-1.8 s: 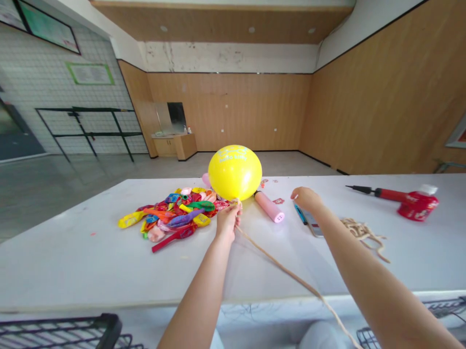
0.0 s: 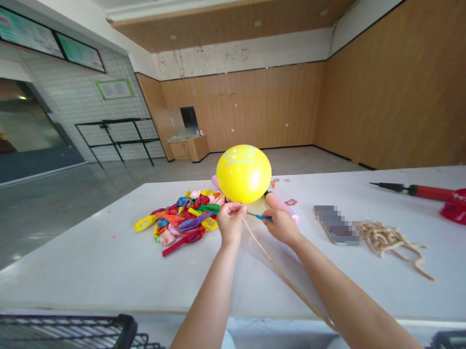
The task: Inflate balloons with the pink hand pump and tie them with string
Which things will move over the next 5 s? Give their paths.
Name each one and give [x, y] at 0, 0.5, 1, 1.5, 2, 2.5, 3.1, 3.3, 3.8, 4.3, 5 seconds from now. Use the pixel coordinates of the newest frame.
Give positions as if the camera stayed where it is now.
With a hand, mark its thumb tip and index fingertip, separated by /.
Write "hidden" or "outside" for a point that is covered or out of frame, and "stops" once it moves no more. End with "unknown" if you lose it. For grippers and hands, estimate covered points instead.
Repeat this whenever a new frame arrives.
inflated yellow balloon: [244, 174] [244, 175] [243, 174] [244, 176] [243, 175] [241, 175] [244, 177] [240, 178] [238, 169] [269, 157] [280, 145]
long beige string: [285, 279] [289, 280] [289, 280] [292, 280] [295, 281] [292, 276] [290, 280] [290, 280] [287, 279] [283, 274] [296, 275]
blue craft knife: [264, 218] [267, 210] [265, 212] [267, 211] [268, 209] [272, 214] [274, 233] stops
left hand: [247, 206]/[240, 206] [257, 211]/[248, 209] [258, 207]/[249, 201] [258, 207]/[258, 213] [255, 207]/[257, 214] [249, 209]/[251, 214] [263, 216]/[267, 217] [264, 217]/[271, 219] [259, 215]/[264, 208] [259, 215]/[262, 217] [250, 212]/[252, 209]
right hand: [265, 220]/[262, 223] [266, 213]/[263, 217] [263, 215]/[259, 216] [264, 213]/[259, 213] [265, 212]/[263, 215] [275, 218]/[276, 223] [261, 209]/[256, 208] [261, 208]/[255, 209] [271, 189]/[271, 190] [282, 177]/[287, 179] [280, 214]/[278, 204]

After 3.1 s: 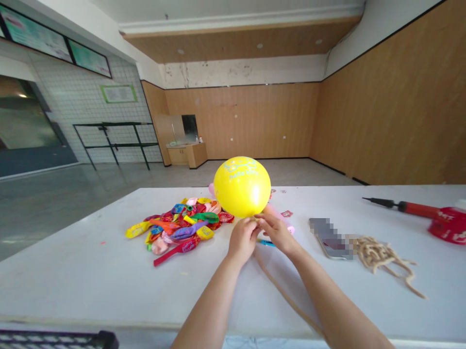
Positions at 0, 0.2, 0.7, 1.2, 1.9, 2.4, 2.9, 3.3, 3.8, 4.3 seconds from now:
inflated yellow balloon: [242, 187] [239, 188] [238, 179] [267, 169] [278, 157] [278, 157] hidden hidden hidden hidden
long beige string: [285, 296] [285, 296] [283, 294] [279, 288] [290, 291] [291, 293] [292, 295] [290, 295] [289, 295] [313, 282]
blue craft knife: [267, 243] [267, 243] [267, 243] [267, 243] [267, 243] [267, 243] [266, 243] [266, 242] [273, 241] [280, 239]
left hand: [260, 227]/[264, 228] [261, 228]/[267, 230] [256, 225]/[261, 219] [255, 226]/[259, 228] [247, 222]/[249, 220] [246, 222]/[246, 221] [252, 219]/[250, 219] [246, 222]/[246, 224] [252, 221]/[250, 220] [239, 221]/[239, 221]
right hand: [258, 220]/[253, 218] [258, 219]/[252, 219] [268, 201]/[268, 201] [280, 188]/[284, 190] [277, 226]/[275, 216] [293, 223]/[289, 210] [256, 238]/[259, 236] [272, 244]/[268, 239] [256, 233]/[253, 226] [277, 223]/[275, 226]

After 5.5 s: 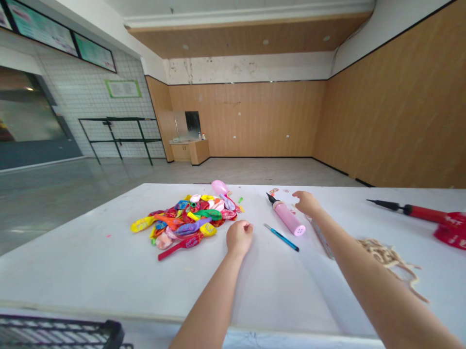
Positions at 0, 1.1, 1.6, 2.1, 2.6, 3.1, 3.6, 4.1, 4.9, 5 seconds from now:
long beige string: [326, 247] [373, 277] stops
pink hand pump: [288, 217] [290, 218] [290, 217] [287, 210] [262, 228] [273, 266] [265, 262] [261, 260] stops
red printed balloon: [181, 245] hidden hidden [233, 217] [232, 219] [227, 215] [227, 214] [229, 212] [227, 209] [228, 208]
right hand: [297, 203]/[291, 196] [293, 216]/[287, 213] [288, 220]/[292, 212] [282, 213]/[280, 214] [262, 227]/[264, 223] [286, 274]/[280, 253] [278, 273]/[273, 251] [271, 271]/[271, 247] [272, 270]/[273, 243] [273, 269]/[274, 243]

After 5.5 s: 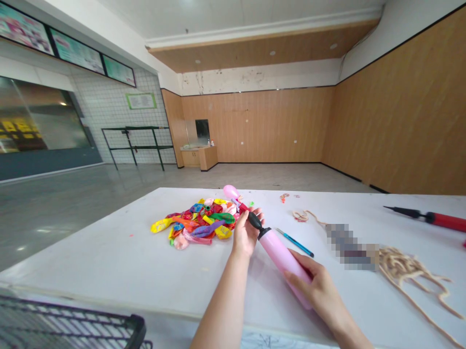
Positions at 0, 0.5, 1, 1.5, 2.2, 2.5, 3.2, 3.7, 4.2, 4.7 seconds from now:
pink hand pump: [282, 261] [282, 263] [283, 262] [286, 260] [288, 262] [283, 259] [280, 259] [275, 249] [283, 267] [268, 246]
red printed balloon: [242, 210] [242, 213] [244, 211] [250, 207] [244, 211] [239, 211] [234, 211] [224, 198] [229, 198] [229, 198]
left hand: [249, 211]/[252, 210] [247, 213]/[250, 212] [250, 205]/[252, 209] [255, 203]/[256, 207] [251, 205]/[255, 204] [249, 204]/[249, 209] [241, 206]/[242, 211] [241, 201]/[241, 208] [246, 204]/[245, 209] [248, 204]/[247, 210]
right hand: [286, 270]/[281, 251] [287, 274]/[283, 253] [289, 271]/[282, 253] [289, 263]/[281, 252] [294, 256]/[283, 261] [284, 263]/[280, 256] [288, 277]/[285, 255] [281, 264]/[281, 243] [294, 293]/[290, 260] [273, 260]/[277, 240]

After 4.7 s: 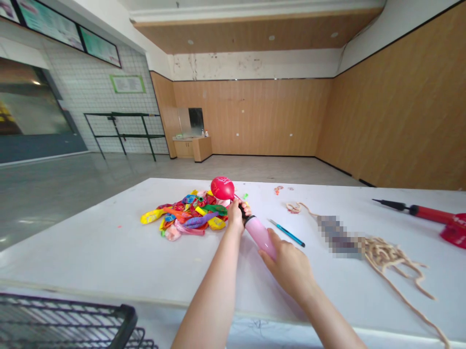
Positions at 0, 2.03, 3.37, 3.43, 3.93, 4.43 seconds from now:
pink hand pump: [261, 237] [282, 261] [268, 250] [275, 259] [261, 233] [283, 260]
right hand: [266, 251]/[270, 231] [296, 281]/[291, 253] [275, 271]/[278, 245] [283, 280]/[284, 252] [265, 244]/[269, 225] [296, 279]/[294, 255]

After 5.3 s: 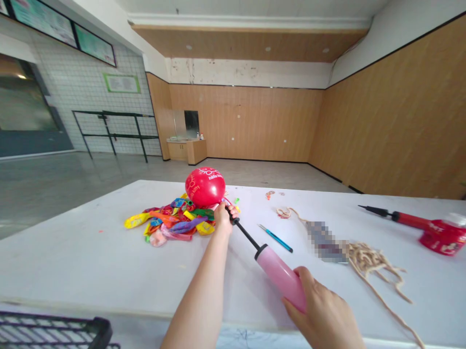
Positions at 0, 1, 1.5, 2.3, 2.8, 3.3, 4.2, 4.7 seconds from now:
pink hand pump: [279, 274] [263, 257] [257, 252] [262, 266] [250, 240] [278, 279] [274, 270] [261, 268]
red printed balloon: [205, 187] [208, 187] [218, 181] [214, 184] [217, 185] [214, 184] [209, 181] [214, 181]
right hand: [295, 296]/[294, 283] [272, 274]/[271, 248] [265, 273]/[267, 247] [271, 294]/[271, 257] [257, 259]/[260, 236] [293, 303]/[284, 266] [285, 291]/[282, 264] [273, 294]/[272, 261]

